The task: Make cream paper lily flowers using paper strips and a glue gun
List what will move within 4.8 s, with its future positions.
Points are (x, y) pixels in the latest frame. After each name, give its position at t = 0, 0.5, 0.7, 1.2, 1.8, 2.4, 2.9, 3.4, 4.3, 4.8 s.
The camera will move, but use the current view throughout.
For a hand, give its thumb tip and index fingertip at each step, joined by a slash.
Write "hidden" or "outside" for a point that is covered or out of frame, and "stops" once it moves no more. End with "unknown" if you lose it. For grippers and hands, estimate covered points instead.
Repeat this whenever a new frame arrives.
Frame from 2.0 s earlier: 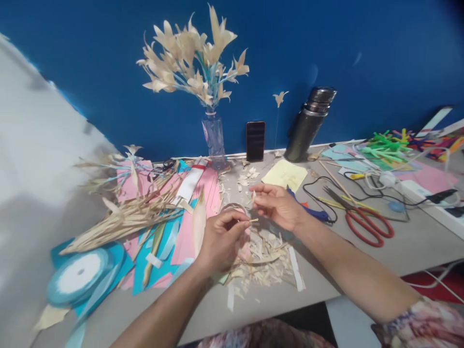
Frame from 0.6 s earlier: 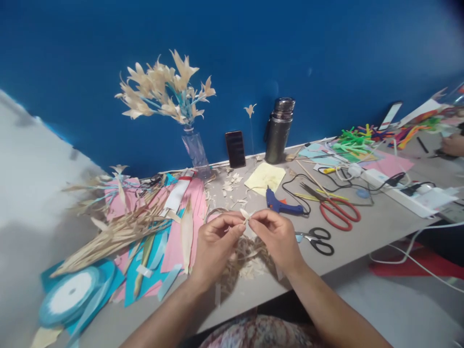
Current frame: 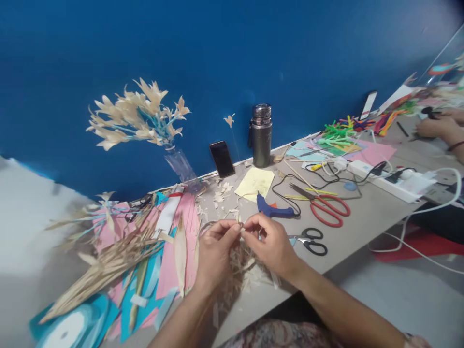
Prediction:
blue hot glue gun: (268, 209) (265, 208) (267, 202) (287, 188) (283, 191) (281, 194) (283, 193) (278, 195) (271, 198) (271, 200)
thin cream flower stem: (241, 229) (239, 191) (240, 195) stops
small cream paper petal: (241, 225) (245, 210) (247, 204) (249, 192) stops
left hand: (240, 224)/(236, 229) (242, 185)/(235, 188) (243, 184)/(234, 187) (245, 187)/(238, 190) (245, 192)/(239, 194) stops
right hand: (245, 230)/(247, 230) (275, 214)/(271, 209) (276, 207)/(269, 201) (288, 195)/(276, 201) (288, 201)/(274, 206) (288, 205)/(273, 209) (287, 204)/(272, 206) (284, 207)/(271, 207) (274, 208)/(270, 205) (275, 213)/(272, 212)

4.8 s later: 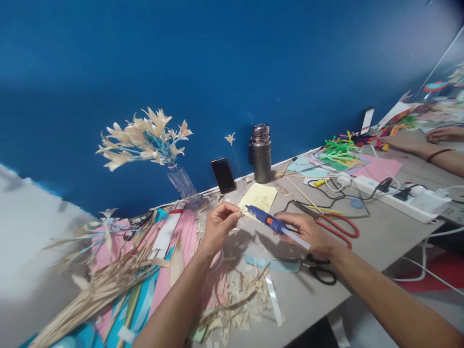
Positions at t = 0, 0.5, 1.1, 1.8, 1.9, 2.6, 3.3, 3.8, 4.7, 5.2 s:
blue hot glue gun: (269, 221) (269, 222) (261, 225) (256, 242) stops
thin cream flower stem: (242, 213) (243, 213) (244, 212) (244, 216) (245, 217) (249, 236) (250, 233) (254, 247) (258, 249) (254, 237)
small cream paper petal: (246, 214) (247, 214) (250, 214) (249, 214) (248, 214) (262, 227) (259, 238) (263, 248) (263, 247) (262, 235)
left hand: (244, 212)/(239, 215) (243, 213)/(238, 215) (245, 212)/(239, 213) (246, 216)/(246, 219) (245, 216)/(246, 219) (248, 236)/(244, 234) (247, 232)/(246, 234) (260, 243)/(261, 245) (261, 248)/(259, 250) (257, 238)/(255, 240)
right hand: (275, 235)/(272, 233) (277, 234)/(269, 228) (265, 229)/(262, 224) (248, 214)/(252, 210) (250, 213)/(253, 209) (272, 232)/(266, 223) (271, 241)/(261, 226) (271, 248)/(251, 227) (271, 234)/(263, 223) (267, 232)/(266, 222)

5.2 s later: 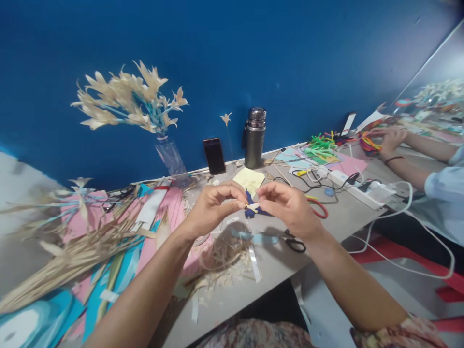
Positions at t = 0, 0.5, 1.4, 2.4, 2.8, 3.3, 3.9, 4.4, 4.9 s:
thin cream flower stem: (247, 206) (250, 206) (247, 202) (247, 202) (247, 202) (247, 202) (239, 193) stops
small cream paper petal: (254, 206) (256, 205) (254, 202) (255, 202) (253, 202) (251, 202) (242, 189) stops
left hand: (251, 206)/(248, 209) (253, 206)/(250, 206) (248, 200)/(245, 201) (250, 201)/(246, 204) (247, 201)/(245, 202) (248, 201)/(244, 203) (239, 191)/(233, 199) (240, 194)/(235, 201) (241, 194)/(237, 200)
right hand: (258, 204)/(258, 196) (266, 203)/(268, 197) (263, 200)/(266, 198) (263, 199)/(265, 200) (262, 199)/(265, 203) (258, 199)/(258, 198) (248, 192)/(247, 196) (244, 190)/(247, 197) (244, 189)/(248, 199)

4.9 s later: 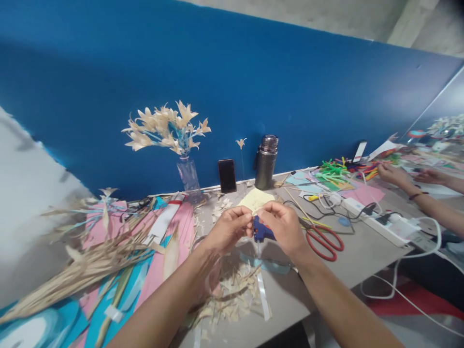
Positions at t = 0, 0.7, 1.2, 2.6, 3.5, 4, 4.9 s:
thin cream flower stem: (253, 215) (246, 211) (265, 224) (186, 223) (192, 232) (192, 229) (198, 227)
small cream paper petal: (255, 213) (249, 211) (268, 218) (187, 220) (193, 229) (193, 226) (199, 224)
left hand: (255, 215)/(250, 221) (245, 206)/(244, 211) (271, 223)/(263, 229) (186, 222)/(183, 234) (189, 230)/(187, 243) (188, 229)/(189, 239) (197, 225)/(198, 235)
right hand: (258, 211)/(261, 221) (258, 225)/(259, 234) (273, 226)/(270, 221) (227, 197)/(225, 199) (219, 202)/(222, 203) (218, 194)/(227, 199) (224, 198)/(228, 200)

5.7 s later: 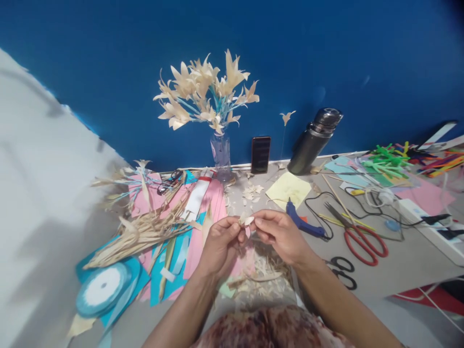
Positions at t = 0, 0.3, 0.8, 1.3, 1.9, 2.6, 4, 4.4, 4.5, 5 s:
blue hot glue gun: (299, 220) (299, 220) (299, 220) (299, 220) (293, 219) (344, 207) (342, 220) (347, 222) stops
thin cream flower stem: (241, 223) (244, 228) (257, 240) (264, 240) (275, 200) (284, 192) (310, 200) (310, 201) (309, 201) (306, 202)
small cream paper petal: (242, 219) (246, 225) (259, 237) (260, 229) (275, 210) (288, 192) (313, 198) (314, 200) (313, 200) (310, 201)
small cream paper petal: (249, 220) (251, 225) (264, 244) (267, 241) hidden hidden (316, 207) (316, 207) (316, 208) (310, 207)
left hand: (242, 224)/(241, 230) (246, 229)/(244, 233) (256, 242)/(253, 246) (266, 241)/(266, 243) (274, 202)/(273, 205) (283, 190)/(279, 193) (315, 204)/(304, 206) (314, 205)/(304, 207) (313, 205)/(304, 208) (310, 207)/(302, 210)
right hand: (253, 221)/(249, 222) (249, 229)/(249, 228) (264, 248)/(267, 249) (265, 238)/(265, 241) (302, 228)/(300, 217) (350, 214)/(327, 209) (352, 236)/(323, 226) (357, 238)/(329, 231) (360, 238)/(329, 231) (364, 241)/(328, 232)

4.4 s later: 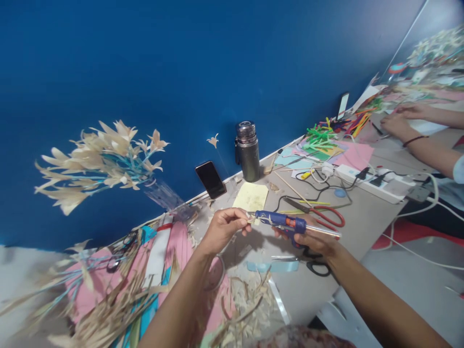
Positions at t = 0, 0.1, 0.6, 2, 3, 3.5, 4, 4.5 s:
blue hot glue gun: (286, 222) (286, 222) (284, 225) (254, 226) stops
thin cream flower stem: (249, 217) (249, 218) (248, 219) (241, 247) (243, 281) (234, 269) (224, 268) (226, 270)
small cream paper petal: (252, 215) (252, 215) (251, 216) (235, 235) (247, 284) (236, 262) hidden hidden
small cream paper petal: (256, 221) (256, 221) (253, 222) (244, 237) (243, 261) (245, 242) (231, 269) (232, 269)
left hand: (251, 222)/(248, 225) (250, 222)/(248, 225) (250, 224)/(248, 228) (243, 253)/(243, 247) (233, 277)/(242, 280) (232, 276)/(235, 281) (223, 266)/(225, 269) (226, 268)/(229, 268)
right hand: (293, 237)/(280, 236) (295, 237)/(279, 236) (295, 240)/(279, 238) (243, 235)/(248, 233) (250, 264)/(249, 266) (251, 248)/(252, 245) (232, 273)/(238, 268) (233, 274)/(239, 267)

